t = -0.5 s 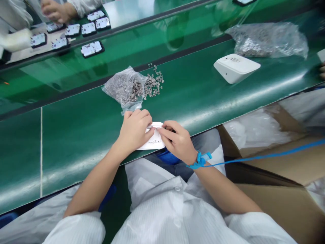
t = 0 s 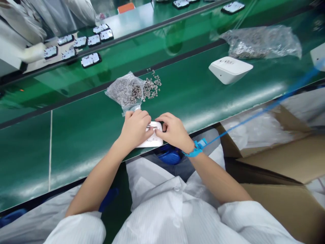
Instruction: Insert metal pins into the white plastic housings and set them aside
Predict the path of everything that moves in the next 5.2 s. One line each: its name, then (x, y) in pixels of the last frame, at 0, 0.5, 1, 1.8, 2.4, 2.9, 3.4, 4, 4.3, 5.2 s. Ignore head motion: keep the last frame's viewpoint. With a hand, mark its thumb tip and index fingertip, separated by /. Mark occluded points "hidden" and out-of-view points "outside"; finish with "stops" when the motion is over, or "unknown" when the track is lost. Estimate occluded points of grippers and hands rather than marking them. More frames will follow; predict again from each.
white plastic housing: (149, 135) (96, 139) (47, 133) (47, 133) hidden hidden hidden hidden hidden hidden
white plastic housing: (230, 70) (230, 70) (196, 93) (161, 122) (177, 119) (174, 126) (173, 131) (175, 130) (175, 130) (169, 132)
left hand: (151, 126)/(148, 129) (100, 129)/(96, 131) (130, 105)/(129, 102) (146, 113)/(150, 113) (174, 115)/(174, 110) (170, 117)/(167, 119) (171, 119)/(170, 120) (174, 119)/(169, 124) (173, 119)/(169, 124) (167, 123)/(166, 125)
right hand: (157, 130)/(154, 124) (206, 86)/(211, 78) (191, 105)/(197, 97) (160, 99)/(156, 100) (190, 123)/(191, 125) (182, 124)/(181, 125) (178, 124)/(178, 127) (180, 135)/(175, 126) (180, 134)/(175, 125) (172, 93)/(167, 91)

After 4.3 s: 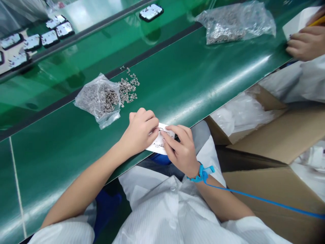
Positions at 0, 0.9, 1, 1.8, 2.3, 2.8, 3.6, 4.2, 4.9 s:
white plastic housing: (159, 138) (154, 141) (154, 140) (146, 138) (145, 140) (145, 140) (147, 138) stops
left hand: (155, 126)/(152, 132) (150, 130)/(150, 132) (150, 130)/(149, 133) (145, 130)/(141, 130) (145, 131)/(141, 129) (146, 131)/(142, 129) (148, 131)/(142, 130) (151, 130)/(146, 129) (153, 128)/(146, 130)
right hand: (166, 141)/(158, 133) (151, 94)/(146, 93) (139, 84)/(136, 83) (142, 83)/(142, 89) (143, 88)/(137, 86) (136, 94)/(137, 94) (161, 129)/(157, 132) (158, 129)/(157, 131) (162, 134)/(154, 135)

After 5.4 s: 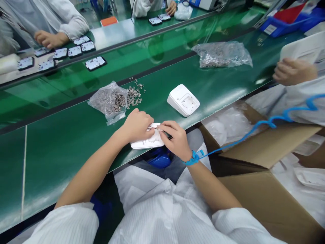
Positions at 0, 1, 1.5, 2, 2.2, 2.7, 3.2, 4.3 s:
white plastic housing: (148, 136) (59, 153) stops
white plastic housing: (183, 100) (148, 127) (146, 128) (146, 128) (146, 128) (148, 127) (147, 127) (145, 130)
left hand: (152, 128)/(146, 129) (136, 129)/(135, 130) (142, 125)/(139, 126) (139, 117)/(134, 120) (138, 117)/(133, 119) (141, 118)/(137, 120) (142, 118)/(142, 116) (143, 123)/(142, 121)
right hand: (161, 130)/(156, 128) (145, 100)/(145, 100) (146, 95)/(145, 96) (148, 119)/(146, 122) (147, 116)/(147, 119) (149, 118)/(148, 117) (149, 117)/(147, 118) (143, 100)/(144, 102)

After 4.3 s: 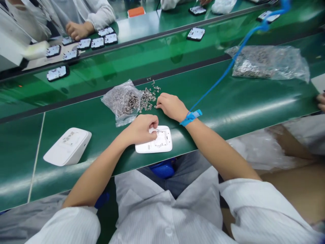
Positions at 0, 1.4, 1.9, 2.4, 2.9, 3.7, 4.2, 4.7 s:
white plastic housing: (154, 140) (154, 143) (154, 144) (152, 147) (151, 147) (135, 148) (112, 153) (73, 152)
white plastic housing: (319, 83) (319, 83) (319, 83) (319, 83) (319, 83) (197, 119) (182, 126) (162, 131)
left hand: (152, 133)/(153, 131) (159, 131)/(157, 132) (159, 134)/(157, 132) (157, 137)/(154, 136) (157, 136)/(156, 135) (133, 141)/(135, 136) (114, 144)/(112, 142) (70, 144)/(68, 142)
right hand: (157, 106)/(157, 109) (165, 136)/(163, 141) (165, 134)/(164, 131) (165, 139)/(163, 132) (163, 137)/(164, 136) (191, 132)/(199, 122) (177, 143)/(180, 139) (162, 91)/(158, 89)

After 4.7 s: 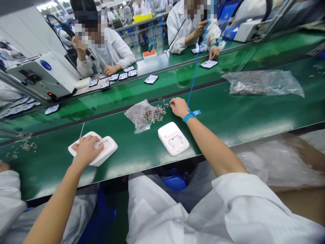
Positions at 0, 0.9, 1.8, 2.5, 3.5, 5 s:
white plastic housing: (102, 150) (92, 146) stops
white plastic housing: (173, 138) (167, 141) (167, 145) (165, 143) (164, 143) (167, 143)
left hand: (101, 144)/(99, 143) (164, 128)/(160, 129) (165, 125)/(160, 129) (163, 133)/(162, 129) (164, 136)/(162, 130) (170, 135)/(165, 133)
right hand: (172, 105)/(169, 104) (171, 105)/(171, 104) (168, 133)/(167, 132) (170, 134)/(166, 137) (179, 109)/(179, 112) (175, 134)/(171, 135)

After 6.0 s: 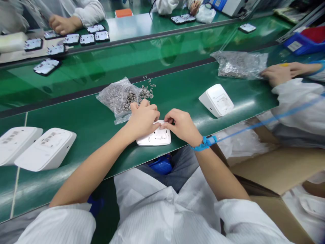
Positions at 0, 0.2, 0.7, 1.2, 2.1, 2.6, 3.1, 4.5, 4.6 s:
white plastic housing: (154, 134) (154, 135) (155, 134) (156, 134) (140, 148) (78, 159) (43, 150) stops
white plastic housing: (217, 100) (217, 100) (217, 100) (217, 100) (217, 100) (208, 108) (200, 115) (161, 136) (162, 136)
left hand: (159, 123)/(153, 125) (159, 124)/(154, 125) (159, 125)/(154, 124) (159, 125)/(155, 125) (140, 138)/(137, 135) (74, 148)/(67, 145) (94, 116)/(92, 111) (156, 130)/(156, 122) (157, 130)/(156, 122)
right hand: (161, 124)/(166, 123) (166, 130)/(161, 128) (168, 131)/(161, 130) (165, 128)/(162, 123) (158, 135)/(158, 130) unknown

